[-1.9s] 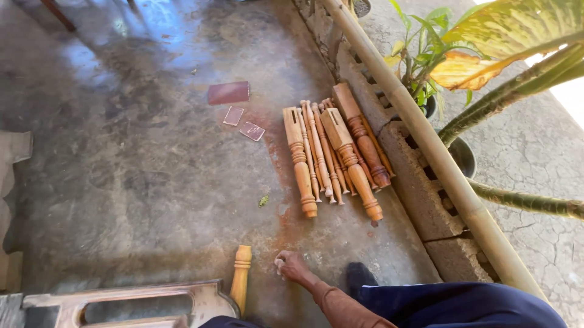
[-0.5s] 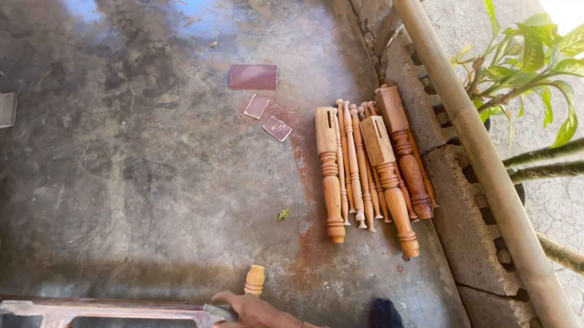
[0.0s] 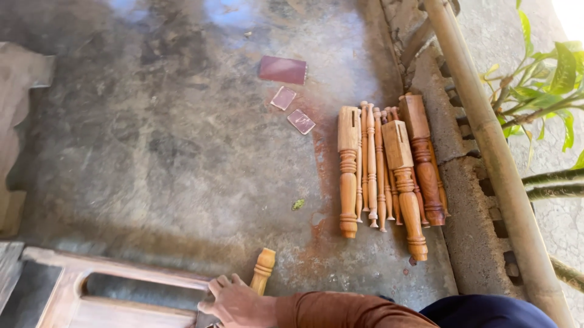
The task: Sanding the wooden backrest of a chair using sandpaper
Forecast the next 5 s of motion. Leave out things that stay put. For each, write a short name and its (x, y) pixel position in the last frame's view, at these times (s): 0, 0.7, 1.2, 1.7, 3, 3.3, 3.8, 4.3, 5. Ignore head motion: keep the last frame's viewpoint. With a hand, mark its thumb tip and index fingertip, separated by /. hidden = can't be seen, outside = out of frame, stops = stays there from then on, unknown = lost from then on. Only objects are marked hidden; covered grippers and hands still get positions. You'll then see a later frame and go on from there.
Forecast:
grey sandpaper piece: (209, 299) (225, 286) (250, 307) (245, 308) outside outside (242, 326) (243, 327) (243, 317)
right hand: (214, 316)/(203, 306) (235, 299)/(231, 289) (266, 310)/(244, 305) (263, 307)/(240, 307) outside/(231, 323) outside (247, 325)/(232, 310) (261, 324)/(230, 311) (241, 298)/(234, 303)

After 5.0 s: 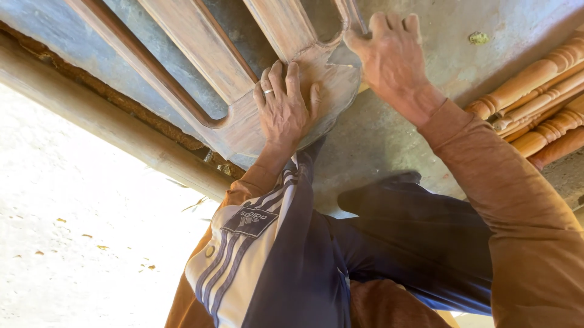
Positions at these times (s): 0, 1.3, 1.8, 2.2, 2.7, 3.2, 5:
grey sandpaper piece: (345, 55) (364, 64) (354, 54) (344, 36) (343, 39) (333, 51) (334, 39)
left hand: (316, 83)/(292, 62) (344, 88)/(326, 62) (314, 65)/(303, 67) unknown
right hand: (366, 35)/(352, 29) (365, 81)/(368, 78) (346, 61)/(352, 50) (346, 31)/(343, 25) (348, 38)/(342, 26) (343, 32)/(348, 39) (330, 41)/(337, 38)

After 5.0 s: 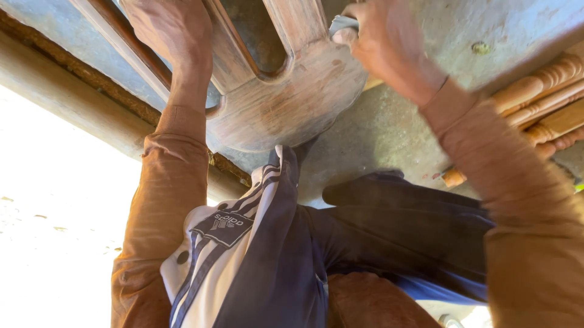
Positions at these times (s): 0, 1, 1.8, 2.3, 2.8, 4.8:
grey sandpaper piece: (343, 26) (354, 22) (347, 25) (343, 27) (379, 35) outside
left hand: outside outside outside outside (363, 44)/(356, 33) outside
right hand: (338, 27)/(347, 25) (350, 26)/(355, 20) unknown

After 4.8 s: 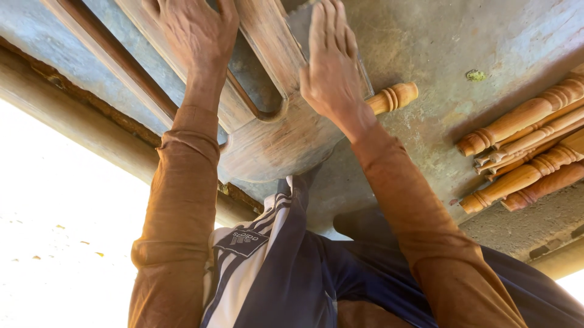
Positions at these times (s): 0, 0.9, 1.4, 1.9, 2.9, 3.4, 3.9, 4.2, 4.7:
grey sandpaper piece: (303, 27) (321, 61) (363, 42) (328, 63) (321, 72) (314, 62) (312, 48) outside outside
left hand: outside outside (304, 30)/(298, 17) (315, 37)/(317, 40) unknown
right hand: (310, 63)/(320, 8) (338, 85)/(342, 43) (365, 81)/(373, 39) (328, 100)/(335, 49) (341, 86)/(333, 49) (333, 79)/(326, 36) (334, 69)/(321, 20) outside outside

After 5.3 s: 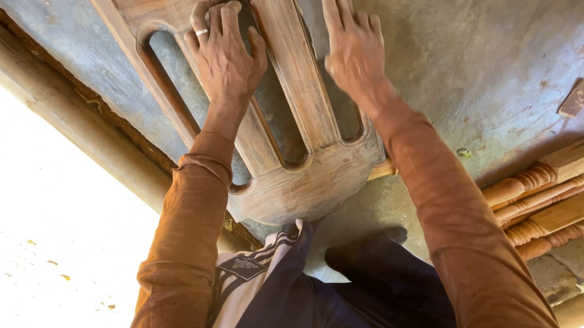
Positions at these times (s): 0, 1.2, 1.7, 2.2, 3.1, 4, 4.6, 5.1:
grey sandpaper piece: (314, 26) (312, 19) (309, 23) (347, 127) (368, 168) (323, 158) (286, 182) (264, 141)
right hand: (346, 42)/outside (335, 39)/outside (333, 43)/outside (358, 149)/(358, 111) (373, 183)/(377, 154) (316, 179)/(330, 163) (301, 196)/(310, 171) (262, 155)/(266, 132)

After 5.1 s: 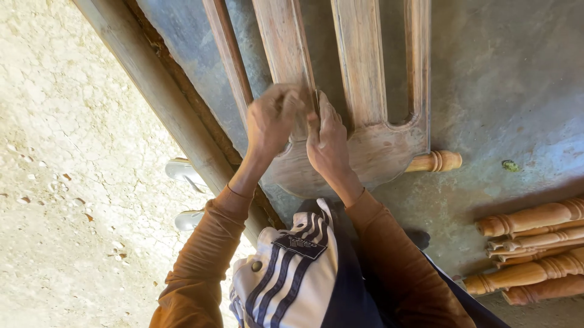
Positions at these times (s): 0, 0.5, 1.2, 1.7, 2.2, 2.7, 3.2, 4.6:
grey sandpaper piece: (317, 102) (325, 69) (323, 55) (322, 36) outside hidden hidden hidden
left hand: (292, 90)/(299, 89) outside outside outside outside outside outside outside
right hand: (312, 116)/(320, 94) (333, 77)/(325, 72) (325, 59)/(324, 59) (322, 36)/(314, 32) outside outside (315, 5)/(303, 16) (325, 2)/(324, 13)

